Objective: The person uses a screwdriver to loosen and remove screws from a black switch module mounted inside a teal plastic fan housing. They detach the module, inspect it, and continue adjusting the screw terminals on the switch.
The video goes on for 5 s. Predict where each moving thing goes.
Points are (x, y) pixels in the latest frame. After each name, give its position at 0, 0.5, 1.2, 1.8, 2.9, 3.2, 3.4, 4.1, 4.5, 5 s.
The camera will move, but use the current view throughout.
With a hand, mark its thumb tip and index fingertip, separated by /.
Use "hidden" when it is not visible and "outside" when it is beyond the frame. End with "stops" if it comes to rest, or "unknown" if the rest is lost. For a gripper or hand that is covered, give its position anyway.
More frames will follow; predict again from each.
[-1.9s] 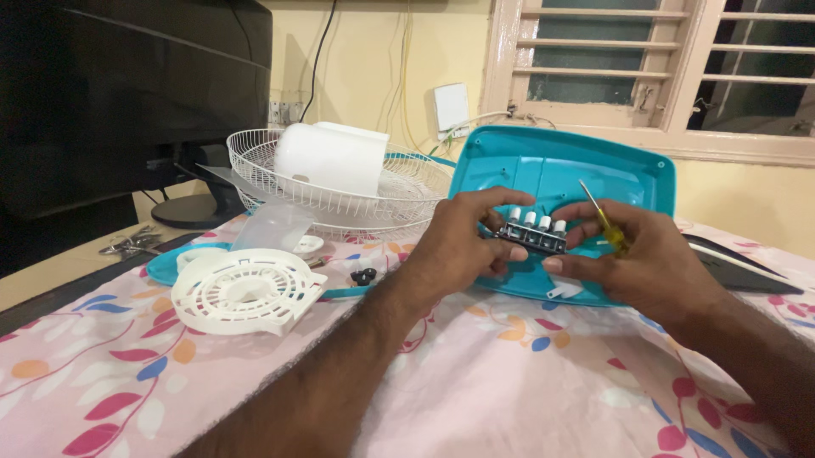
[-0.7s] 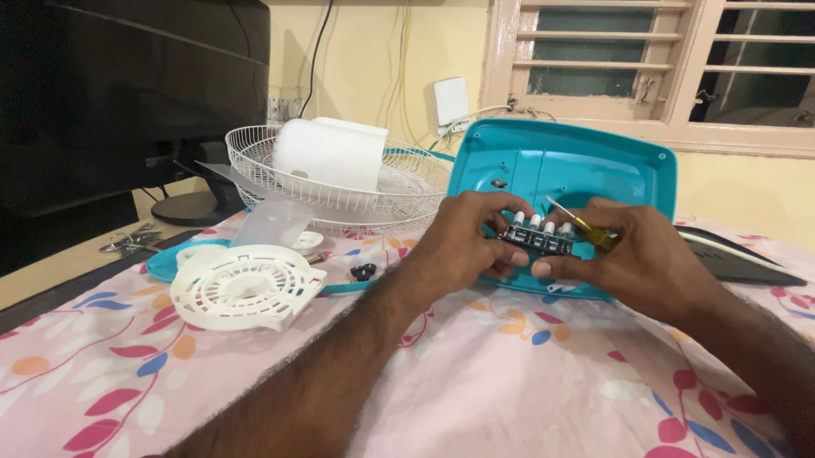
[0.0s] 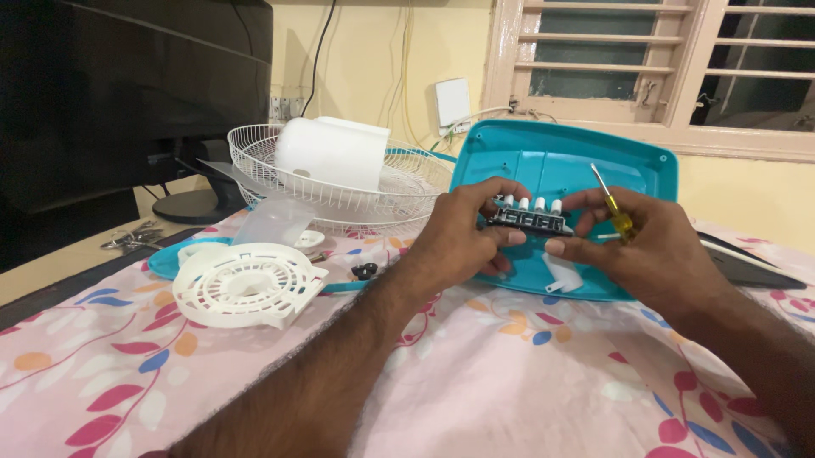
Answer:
yellow-handled screwdriver: (615, 209) (625, 207) (631, 205) (612, 218) (601, 229) (610, 219) (611, 217) (613, 216) (589, 229) (579, 233)
left hand: (520, 240)/(529, 198) (524, 246)/(511, 204) (501, 240)/(513, 201) (492, 240)/(508, 207) (495, 250)/(521, 211) (496, 246)/(514, 194) (497, 240)/(493, 202) (495, 241)/(508, 203) (489, 238)/(502, 191) (487, 235)/(491, 209)
right hand: (550, 251)/(565, 221) (569, 247)/(577, 238) (572, 247)/(589, 242) (567, 249)/(580, 239) (564, 258)/(579, 251) (570, 248)/(583, 241) (569, 247)/(581, 216) (567, 248)/(580, 202) (561, 242)/(540, 197) (565, 262)/(546, 202)

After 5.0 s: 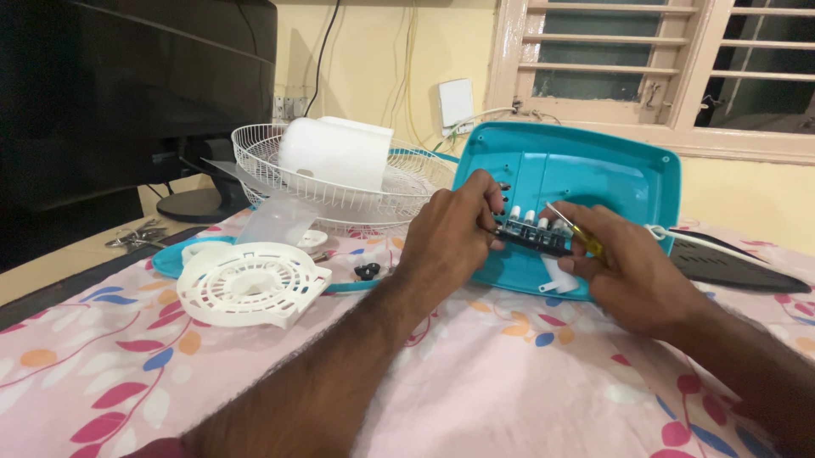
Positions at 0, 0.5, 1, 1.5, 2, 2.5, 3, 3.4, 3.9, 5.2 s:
black switch module with white buttons: (534, 234) (528, 224) (531, 219) (533, 220) (529, 220) (529, 217) (532, 219) (532, 215) (529, 208) (528, 247)
yellow-handled screwdriver: (581, 235) (590, 227) (603, 217) (598, 219) (600, 219) (611, 214) (605, 219) (630, 208) (626, 215) (604, 223)
left hand: (488, 237)/(492, 211) (487, 234)/(499, 197) (491, 234)/(508, 193) (494, 232)/(503, 192) (488, 227)/(509, 191) (489, 225)/(510, 194) (492, 227)/(503, 190) (500, 236)/(498, 203) (536, 239)/(524, 188) (506, 210)/(523, 248)
right hand: (567, 264)/(548, 204) (560, 258)/(568, 188) (567, 250)/(571, 209) (563, 252)/(564, 212) (569, 252)/(577, 189) (571, 247)/(592, 194) (563, 254)/(574, 224) (572, 232)/(588, 224) (568, 216)/(617, 151) (554, 243)/(556, 234)

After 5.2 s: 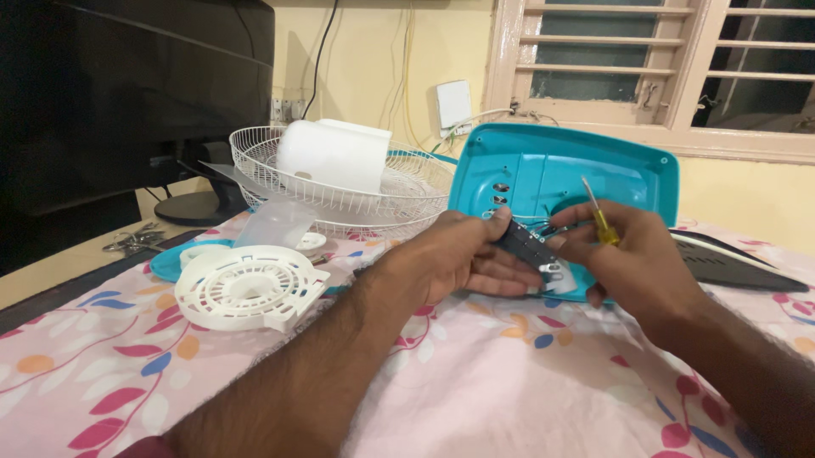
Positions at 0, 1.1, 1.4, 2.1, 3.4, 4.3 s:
black switch module with white buttons: (527, 247) (513, 240) (518, 230) (511, 225) (521, 238) (516, 232)
yellow-handled screwdriver: (602, 223) (646, 209) (633, 211) (664, 207) (619, 214) (611, 221)
left hand: (504, 210)/(522, 248) (500, 205)/(498, 214) (514, 197)/(509, 193) (506, 194)/(506, 194) (484, 230)/(495, 215) (495, 204)/(502, 210)
right hand: (553, 243)/(555, 233) (590, 232)/(588, 232) (584, 241)/(587, 231) (597, 228)/(591, 232) (555, 237)/(563, 244) (548, 241)/(552, 234)

